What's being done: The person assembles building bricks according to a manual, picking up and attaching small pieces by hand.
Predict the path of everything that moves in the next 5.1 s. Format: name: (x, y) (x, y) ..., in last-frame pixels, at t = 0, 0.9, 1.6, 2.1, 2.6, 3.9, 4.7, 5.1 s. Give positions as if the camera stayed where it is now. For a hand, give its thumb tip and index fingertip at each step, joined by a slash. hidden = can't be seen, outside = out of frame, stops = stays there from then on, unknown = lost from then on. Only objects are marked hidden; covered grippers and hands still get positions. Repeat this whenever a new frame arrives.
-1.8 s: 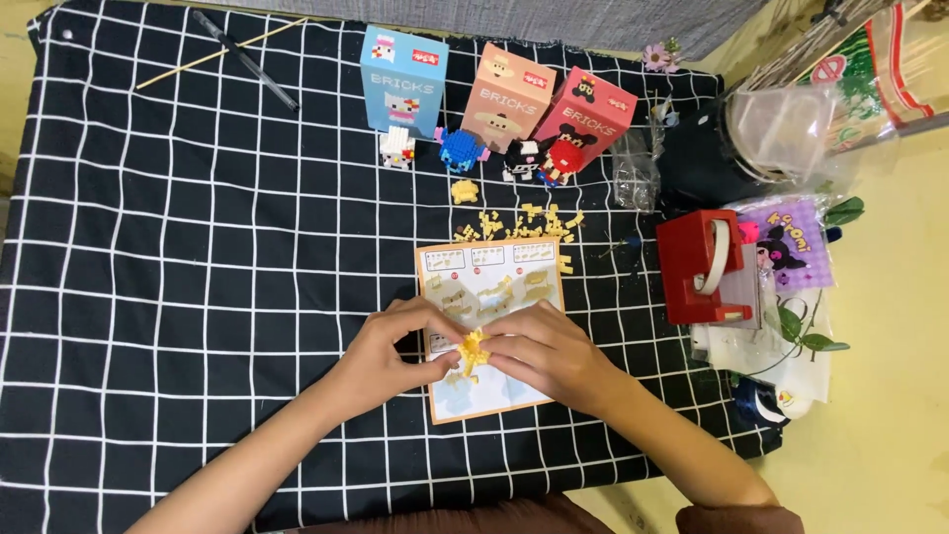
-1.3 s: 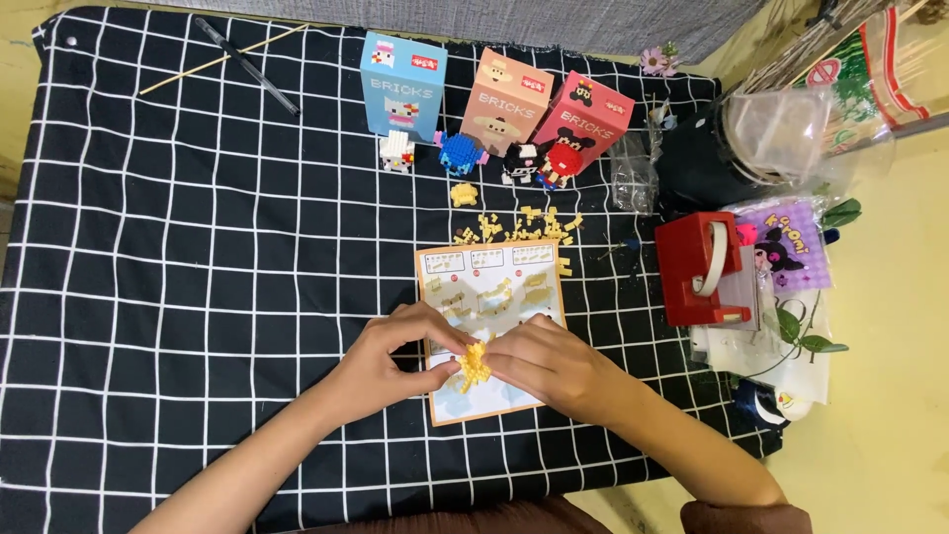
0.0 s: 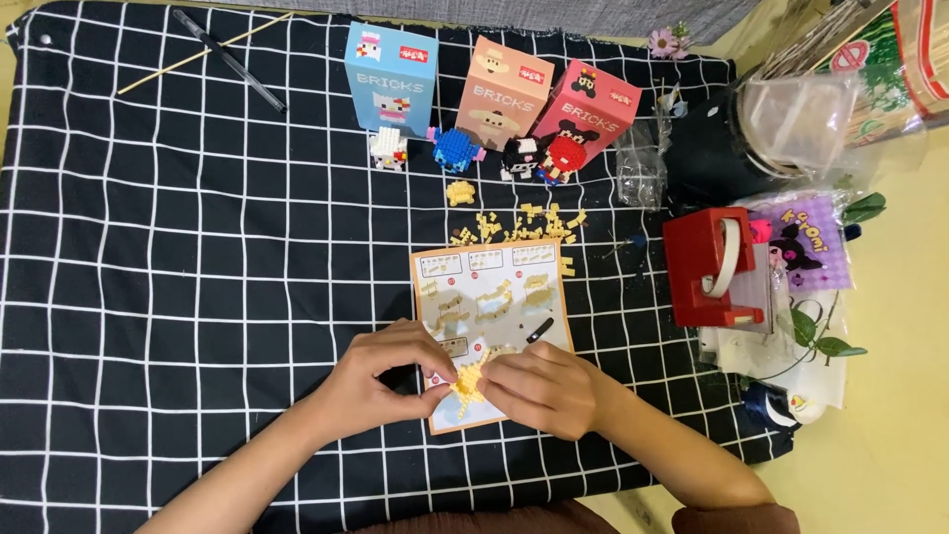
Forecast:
partly built yellow brick model: (467, 383) (467, 387) (469, 384) (466, 382) (467, 383) (452, 362) stops
left hand: (454, 386)/(457, 382) (454, 394)/(455, 384) (456, 401)/(459, 384) (455, 395)/(451, 373) (457, 395)/(456, 350) (437, 385)/(447, 352) (441, 374)/(443, 365) (444, 372)/(442, 369)
right hand: (491, 388)/(481, 395) (483, 395)/(487, 393) (485, 398)/(487, 391) (486, 399)/(483, 392) (487, 402)/(482, 391) (527, 329)/(522, 328) (492, 386)/(495, 385) (486, 337)/(484, 336)

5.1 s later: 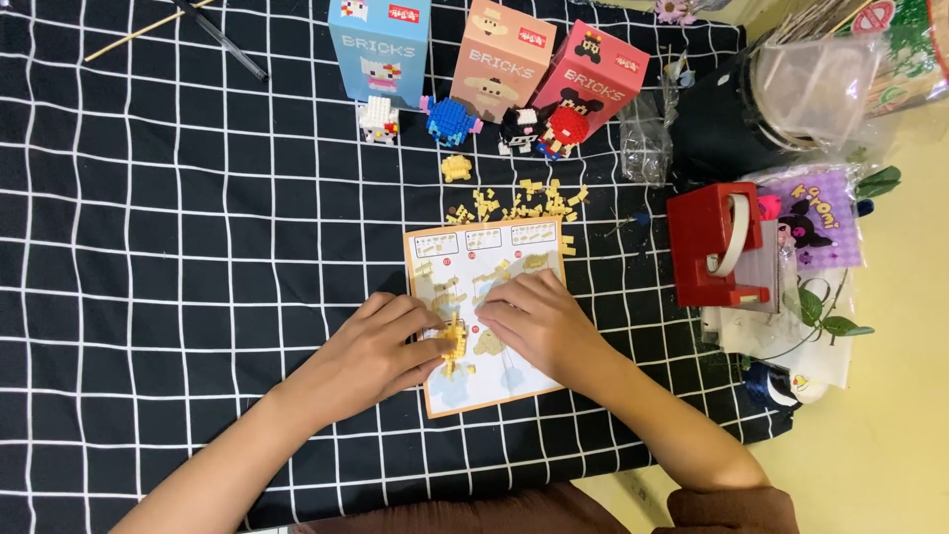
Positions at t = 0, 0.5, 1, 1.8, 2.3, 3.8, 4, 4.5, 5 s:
right hand: (486, 321)/(484, 321) (492, 329)/(491, 322) (480, 339)/(475, 340) (469, 344)/(463, 344) (473, 346)/(463, 341) stops

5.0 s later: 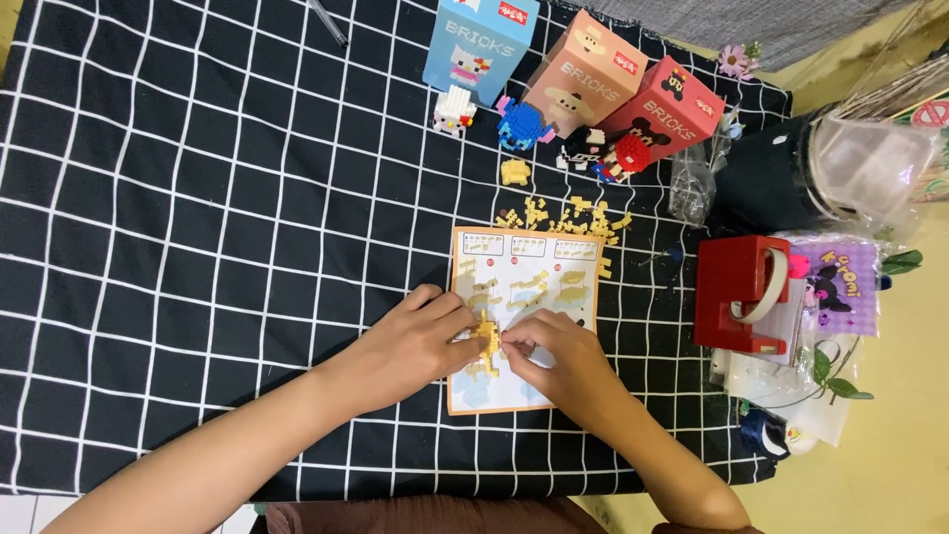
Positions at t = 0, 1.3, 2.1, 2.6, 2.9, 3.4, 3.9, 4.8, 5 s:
left hand: (480, 354)/(475, 347) (470, 352)/(474, 354) (460, 346)/(479, 347) (458, 347)/(477, 348) (459, 348)/(476, 347) (470, 353)/(478, 347) (483, 356)/(484, 340) (471, 347)/(476, 343) (469, 348)/(471, 345)
right hand: (507, 348)/(502, 344) (511, 338)/(505, 332) (511, 342)/(512, 343) (521, 359)/(519, 358) (526, 354)/(529, 362) (526, 352)/(529, 353) (520, 353)/(520, 353) (515, 341)/(521, 349) (511, 344)/(521, 344)

